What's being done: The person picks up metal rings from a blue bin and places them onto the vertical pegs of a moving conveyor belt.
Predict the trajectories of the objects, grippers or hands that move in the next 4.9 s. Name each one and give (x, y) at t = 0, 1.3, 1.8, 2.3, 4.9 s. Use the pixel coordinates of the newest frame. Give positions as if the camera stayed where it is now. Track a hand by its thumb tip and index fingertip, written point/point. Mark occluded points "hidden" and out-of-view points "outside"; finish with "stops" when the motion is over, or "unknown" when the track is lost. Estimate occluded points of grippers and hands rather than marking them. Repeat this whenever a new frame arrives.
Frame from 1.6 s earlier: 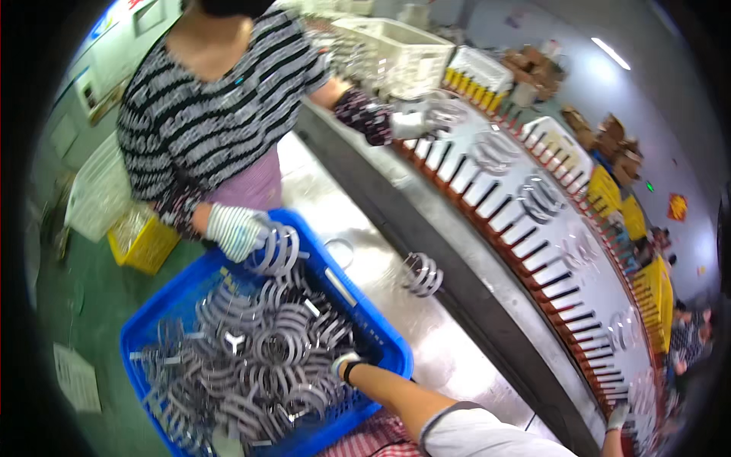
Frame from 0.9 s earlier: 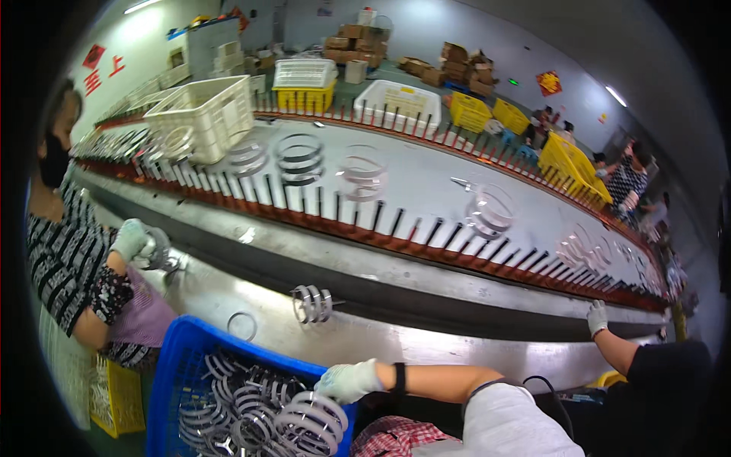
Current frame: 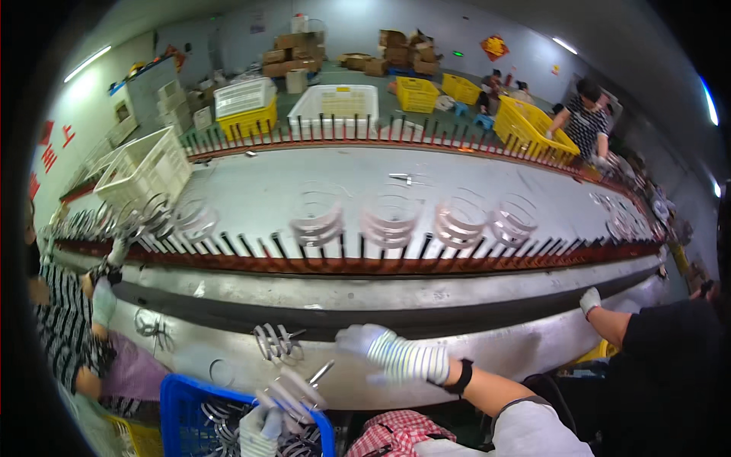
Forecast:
silver three-band ring frame: (291, 394) (529, 200) (534, 189) (515, 215) hidden
silver three-band ring frame: hidden hidden (349, 445) (424, 445) hidden
left hand: (279, 420)/(279, 410) outside (349, 443)/(355, 442) (437, 448)/(435, 448) (615, 330)/(611, 326)
right hand: (369, 378)/(341, 343) (515, 220)/(510, 212) (516, 216)/(511, 211) (495, 286)/(493, 269) (648, 328)/(643, 313)

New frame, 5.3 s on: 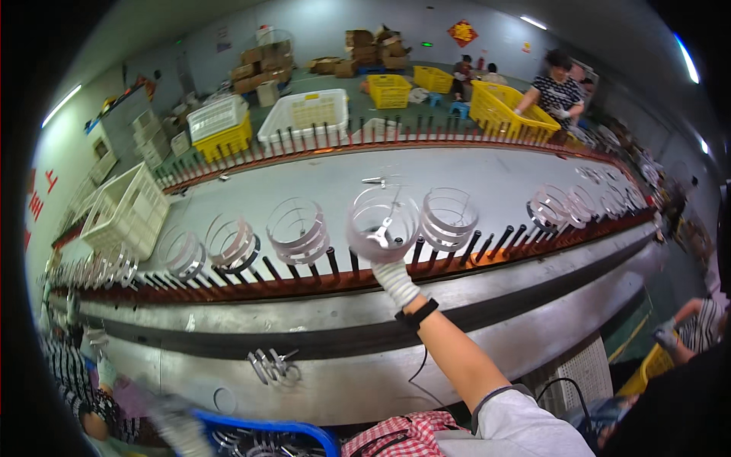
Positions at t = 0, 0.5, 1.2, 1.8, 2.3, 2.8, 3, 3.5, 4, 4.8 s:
silver three-band ring frame: (383, 225) (423, 218) (384, 188) (415, 359) (482, 219) (468, 185) (442, 210) (355, 257) (527, 277) hidden
silver three-band ring frame: hidden hidden hidden hidden outside hidden hidden hidden hidden (644, 240)
left hand: (191, 394)/(189, 380) outside outside outside outside unknown
right hand: (386, 252)/(382, 240) (407, 245)/(399, 230) (378, 227)/(375, 224) (386, 324)/(366, 314) (444, 256)/(439, 251) (463, 222)/(457, 204) (397, 253)/(392, 254) (320, 294)/(323, 288) outside (599, 270)/(597, 266)

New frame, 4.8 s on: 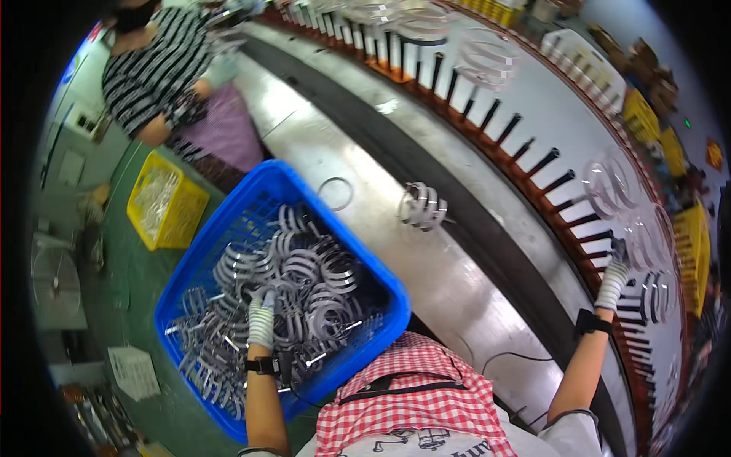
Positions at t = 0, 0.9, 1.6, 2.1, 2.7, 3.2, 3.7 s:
silver three-band ring frame: (645, 240) (696, 185) stops
silver three-band ring frame: hidden (300, 454) (675, 349) hidden hidden hidden hidden
silver three-band ring frame: hidden hidden (346, 375) (320, 439) (651, 451) (687, 336) (681, 381)
silver three-band ring frame: hidden hidden hidden hidden (321, 303) (314, 339) outside
left hand: (270, 292)/(273, 288) (313, 349)/(316, 345) (326, 382)/(325, 378) (299, 432)/(300, 426) (314, 309)/(310, 305) (304, 344)/(303, 337) outside
right hand: (604, 251)/(606, 251) (395, 377)/(400, 355) (642, 326)/(653, 318) (503, 398)/(526, 371) (643, 400)/(650, 391) (652, 317)/(654, 310) outside

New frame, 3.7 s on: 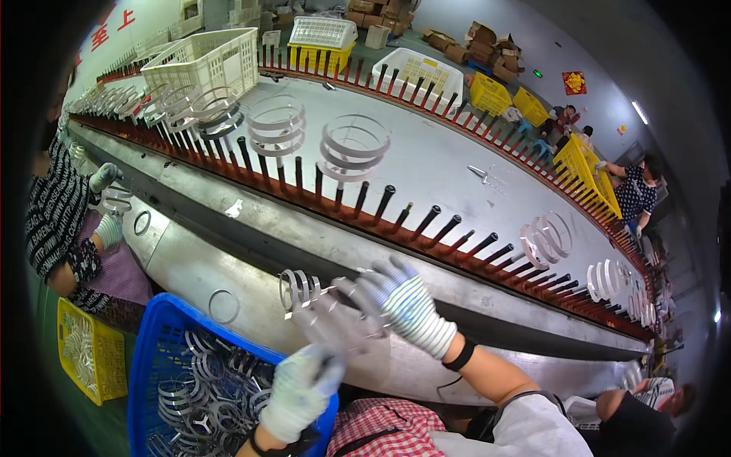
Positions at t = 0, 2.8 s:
left hand: (334, 367)/(330, 357) (240, 444)/(233, 438)
right hand: (373, 302)/(360, 283) (597, 302)/(592, 298)

